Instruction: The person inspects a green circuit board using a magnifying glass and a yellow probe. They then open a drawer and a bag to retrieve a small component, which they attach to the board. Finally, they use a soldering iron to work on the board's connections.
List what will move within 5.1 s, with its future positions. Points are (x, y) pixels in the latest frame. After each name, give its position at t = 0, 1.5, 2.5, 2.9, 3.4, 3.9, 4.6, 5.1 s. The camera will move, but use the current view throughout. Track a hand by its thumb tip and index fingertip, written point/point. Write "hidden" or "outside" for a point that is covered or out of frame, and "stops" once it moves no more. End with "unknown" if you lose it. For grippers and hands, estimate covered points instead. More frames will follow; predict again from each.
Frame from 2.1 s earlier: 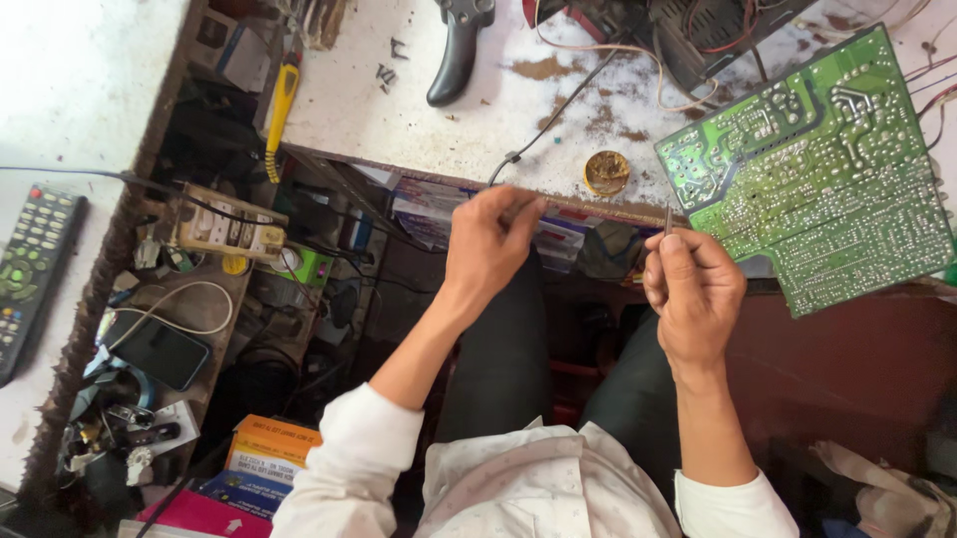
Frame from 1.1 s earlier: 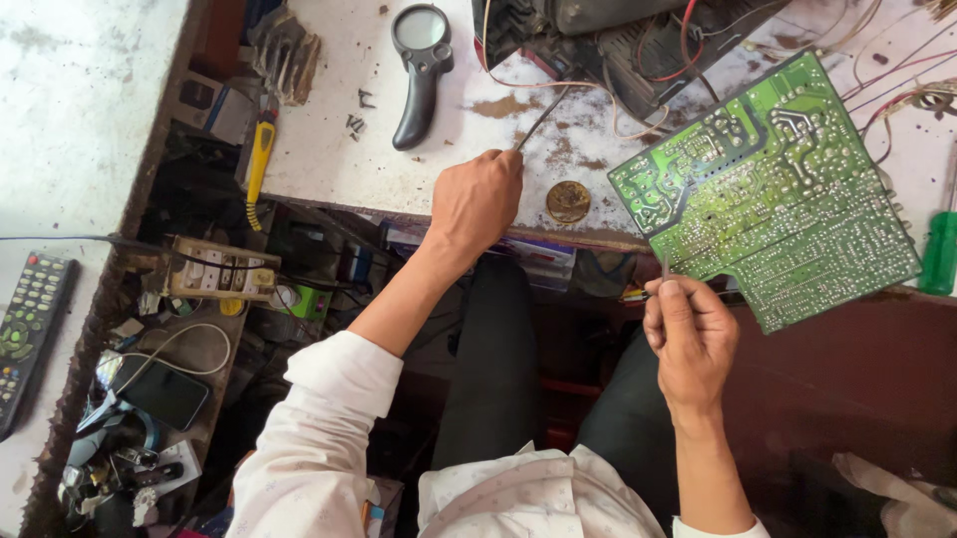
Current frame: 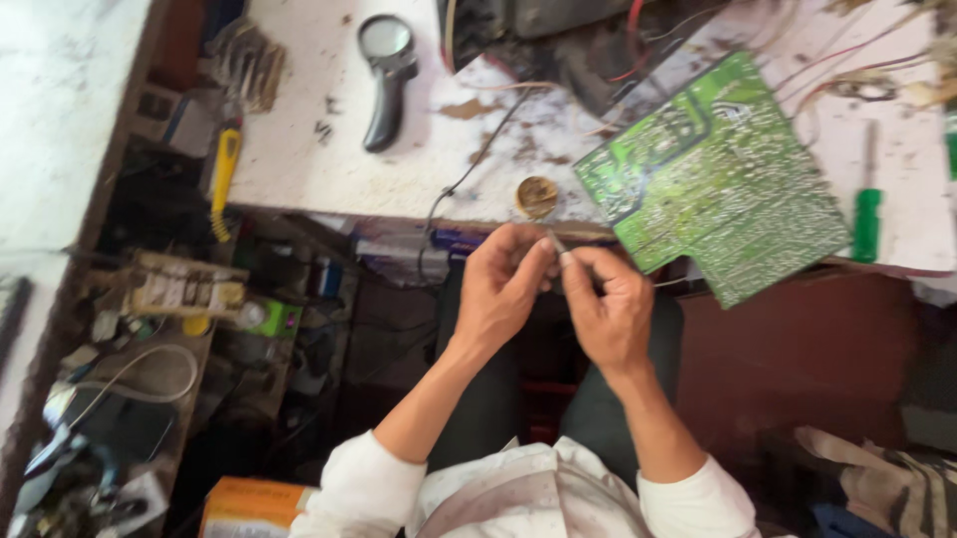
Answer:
metal tweezers: (558, 244) (605, 242) (615, 244) (586, 247) (562, 251) (476, 151) (451, 106) (451, 106)
left hand: (546, 245)/(551, 243) (558, 249)/(566, 253) (568, 250)/(571, 248) (545, 243)/(550, 242) (544, 247)/(546, 248) (432, 251)/(433, 250) (474, 269)/(479, 266) (598, 232)/(590, 236)
right hand: (568, 256)/(564, 258) (612, 260)/(596, 265) (617, 255)/(605, 266) (593, 260)/(582, 271) (572, 261)/(569, 267) (492, 174)/(494, 164) (497, 276)/(486, 253) (685, 289)/(690, 279)

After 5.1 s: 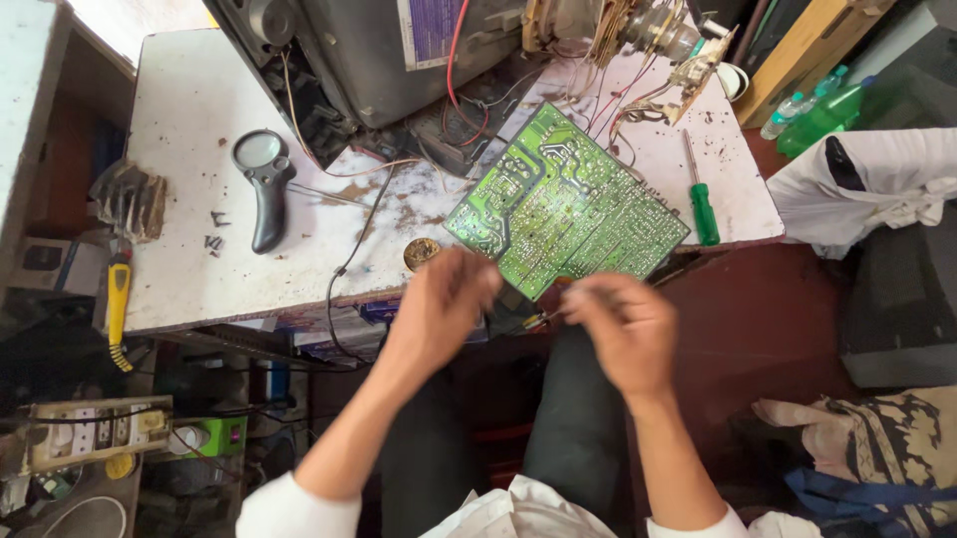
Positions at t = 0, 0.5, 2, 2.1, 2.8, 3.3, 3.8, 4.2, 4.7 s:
green circuit board: (565, 206) (573, 214) (597, 271) (598, 269) (599, 265) (594, 256) (594, 263) (582, 262) (606, 250)
left hand: (487, 272)/(485, 276) (530, 111)/(514, 148) (526, 199)/(529, 226) (520, 193)/(531, 222) (521, 188)/(503, 230) (532, 176)/(524, 213) (536, 178)/(530, 213) (524, 178)/(522, 212) (486, 158)/(507, 201)
right hand: (581, 299)/(582, 289) (671, 286)/(675, 281) (703, 320)/(704, 314) (701, 319)/(702, 313) (698, 317)/(701, 312) (690, 313)/(691, 307) (687, 321)/(687, 314) (676, 318)/(677, 313) (718, 317)/(719, 311)

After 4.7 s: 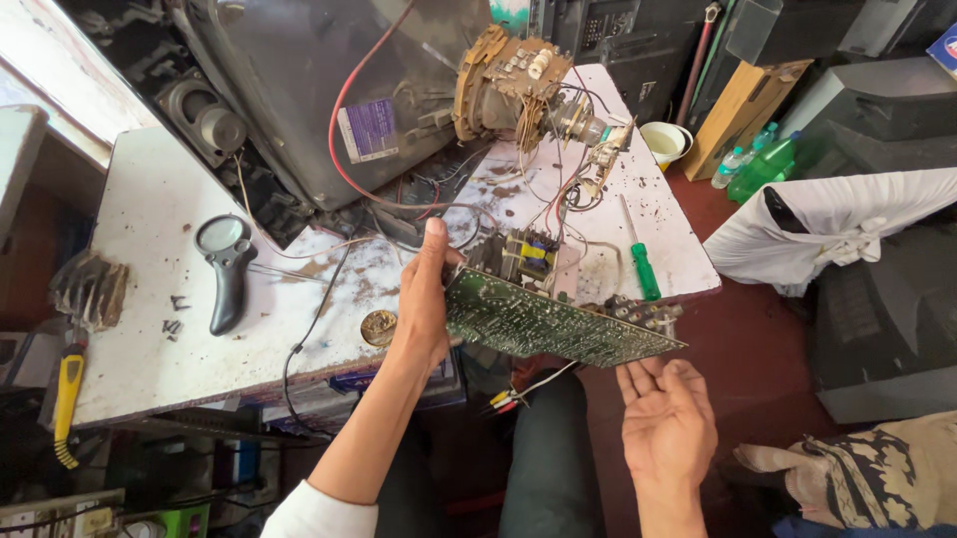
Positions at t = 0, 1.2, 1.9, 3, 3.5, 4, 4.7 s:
green circuit board: (550, 311) (553, 278) (551, 275) (534, 307) (522, 307) (534, 295) (557, 294)
left hand: (432, 229)/(458, 267) (422, 221)/(460, 246) (441, 264)/(462, 240) (469, 225)/(469, 252) (481, 216)/(475, 242) (461, 218)/(473, 237) (513, 201)/(508, 229)
right hand: (672, 369)/(672, 363) (686, 337)/(689, 333) (685, 335)/(686, 332) (619, 333)/(613, 306) (613, 335)/(610, 319) (637, 323)/(639, 310) (644, 325)/(639, 307)

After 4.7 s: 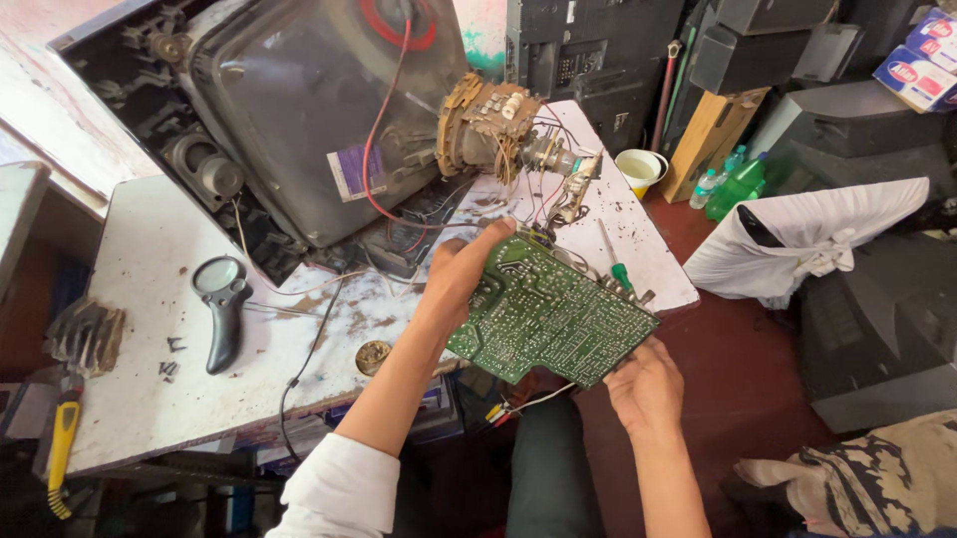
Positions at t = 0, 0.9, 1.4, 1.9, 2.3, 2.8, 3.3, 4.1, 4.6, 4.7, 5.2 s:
green circuit board: (550, 311) (502, 318) (521, 323) (531, 298) (538, 298) (541, 297) (546, 294) (547, 297) (547, 297) (522, 289) (522, 289)
left hand: (505, 224)/(501, 250) (449, 237)/(460, 257) (440, 228)/(454, 254) (412, 236)/(438, 248) (429, 248)/(452, 257) (420, 253)/(463, 250) (432, 280)/(462, 252) (465, 277)/(461, 252) (448, 278)/(449, 254) (421, 286)/(426, 268) (170, 475)/(166, 476)
right hand: (637, 339)/(631, 322) (602, 336)/(601, 330) (641, 333)/(646, 328) (682, 341)/(694, 334) (672, 344)/(684, 340) (678, 340)/(689, 336) (671, 342)/(681, 338) (664, 338)/(671, 333) (662, 369)/(671, 364) (593, 399)/(595, 391) (357, 388)/(353, 381)

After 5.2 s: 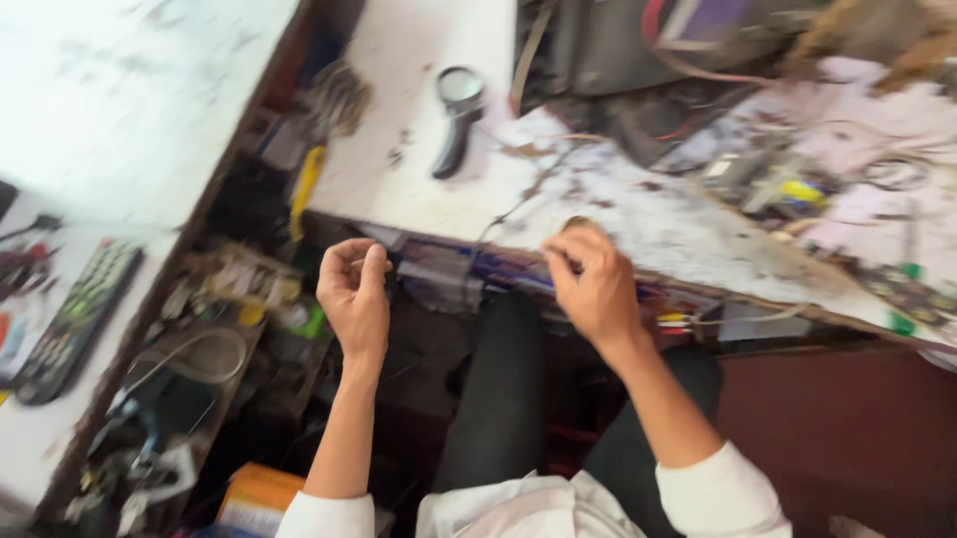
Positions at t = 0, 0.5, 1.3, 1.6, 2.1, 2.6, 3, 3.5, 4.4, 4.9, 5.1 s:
yellow soldering iron: (311, 169) (318, 162) (613, 314) outside (925, 433) (902, 377) (907, 337) (928, 329) (924, 325) (935, 328) (937, 329)
left hand: (379, 245)/(374, 244) (322, 198)/(302, 189) (597, 389)/(578, 370) (692, 279)/(687, 273) (802, 165)/(822, 167) (788, 170)/(807, 170) (808, 177)/(825, 172) (772, 183)/(823, 173) (801, 179)/(818, 173) (810, 180)/(825, 174) unknown
right hand: (555, 252)/(554, 244) (544, 202)/(536, 196) (551, 363)/(589, 343) outside (941, 464)/(944, 430) (910, 387)/(914, 373) (920, 344)/(916, 331) (943, 335)/(936, 325) (940, 324)/(926, 328) (954, 330)/(940, 331) outside/(944, 333)

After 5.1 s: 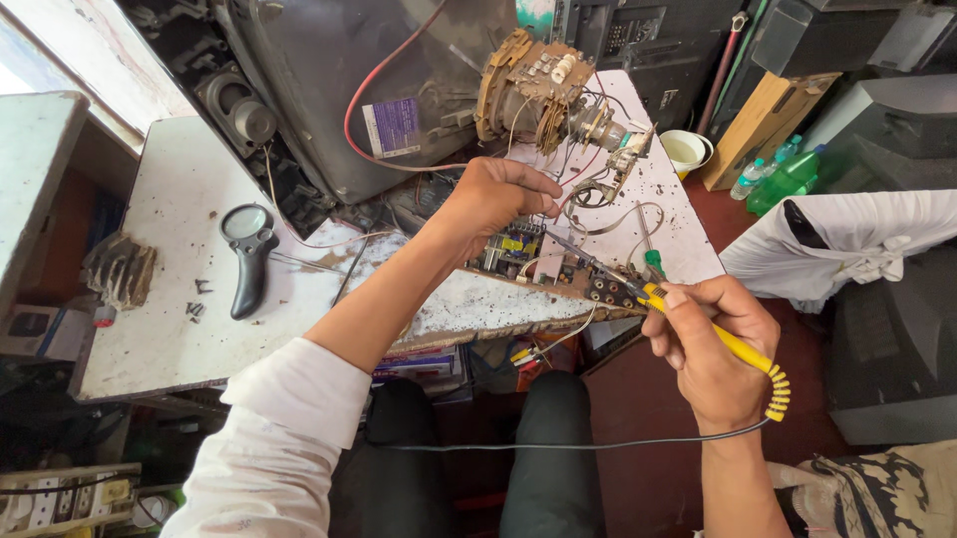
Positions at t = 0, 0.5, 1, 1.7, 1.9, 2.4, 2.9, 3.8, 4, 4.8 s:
green circuit board: (553, 266) (553, 266) (553, 266) (562, 267) (573, 262) (575, 262) (577, 262) stops
yellow soldering iron: (661, 300) (667, 294) (673, 288) (701, 314) (703, 329) (608, 348) (586, 346) (584, 348) (585, 348) (582, 360)
right hand: (677, 294)/(669, 301) (682, 283)/(683, 300) (686, 275)/(690, 294) (732, 309)/(721, 315) (738, 326)/(719, 331) (615, 355)/(619, 338) (587, 349)/(594, 334) (583, 351)/(588, 336) (581, 350)/(589, 336) (580, 362)/(589, 351)

